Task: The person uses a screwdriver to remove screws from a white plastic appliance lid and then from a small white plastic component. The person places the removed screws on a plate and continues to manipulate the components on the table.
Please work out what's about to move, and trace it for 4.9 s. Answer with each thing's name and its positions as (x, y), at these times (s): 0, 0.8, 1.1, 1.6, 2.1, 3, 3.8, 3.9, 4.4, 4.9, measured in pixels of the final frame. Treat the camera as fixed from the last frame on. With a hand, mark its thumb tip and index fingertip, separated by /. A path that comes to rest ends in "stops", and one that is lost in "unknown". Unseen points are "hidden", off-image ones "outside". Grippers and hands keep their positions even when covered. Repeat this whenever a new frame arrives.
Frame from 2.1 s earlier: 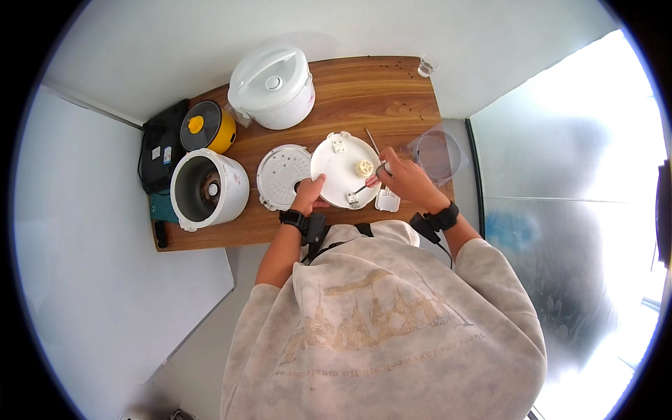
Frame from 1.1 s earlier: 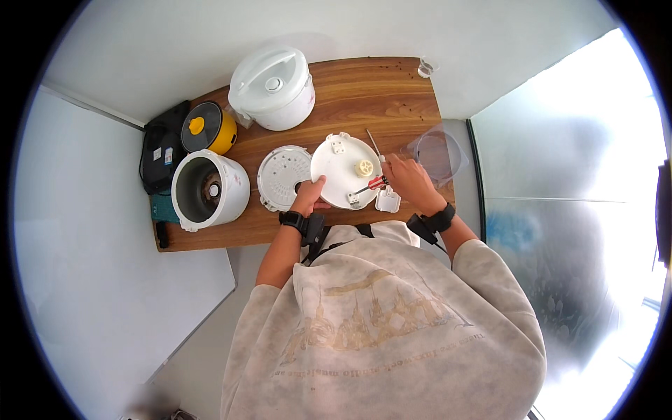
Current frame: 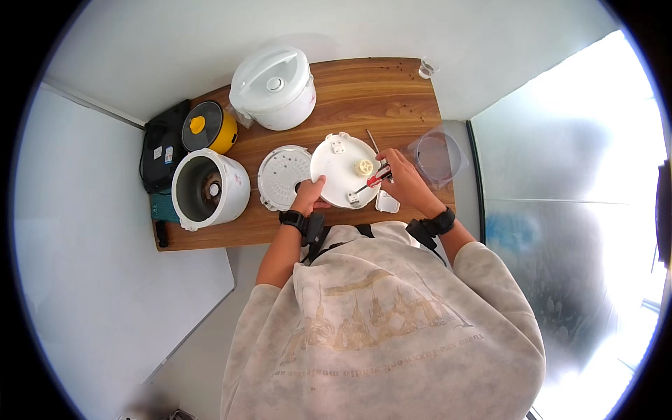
red and black screwdriver: (375, 180) (373, 180) (378, 180) (397, 180) hidden hidden (382, 173) (378, 174) (367, 173) (366, 175)
left hand: (324, 175)/(324, 181) (323, 176)/(324, 182) (324, 176)/(324, 181) (324, 177)/(325, 184) (325, 177)/(325, 184) (325, 178)/(327, 186) (332, 186)/(331, 182) stops
right hand: (377, 175)/(380, 160) (383, 178)/(380, 164) (393, 182)/(381, 174) (398, 145)/(403, 139) (359, 191)/(365, 189) (364, 191)/(363, 185) (378, 143)/(381, 140) (371, 146)/(374, 143) (364, 146)/(367, 144) unknown

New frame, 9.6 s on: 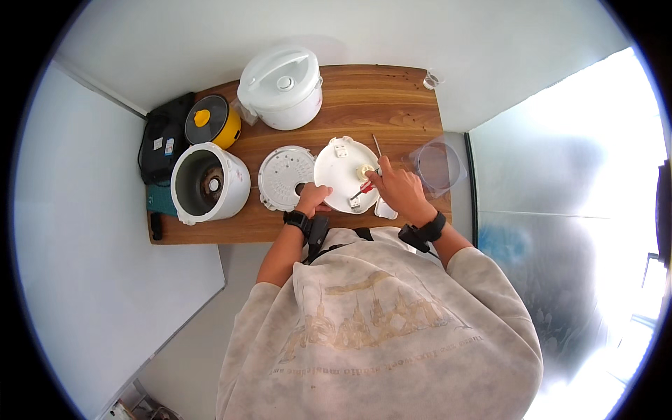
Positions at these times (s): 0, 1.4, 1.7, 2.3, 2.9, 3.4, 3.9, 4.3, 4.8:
right hand: (372, 183)/(381, 167) (377, 178)/(379, 169) (383, 185)/(378, 170) (374, 189)/(376, 175) (383, 183)/(387, 168) (381, 185)/(375, 175) (371, 184)/(372, 167) (381, 188)/(384, 174) (389, 186)/(389, 169)

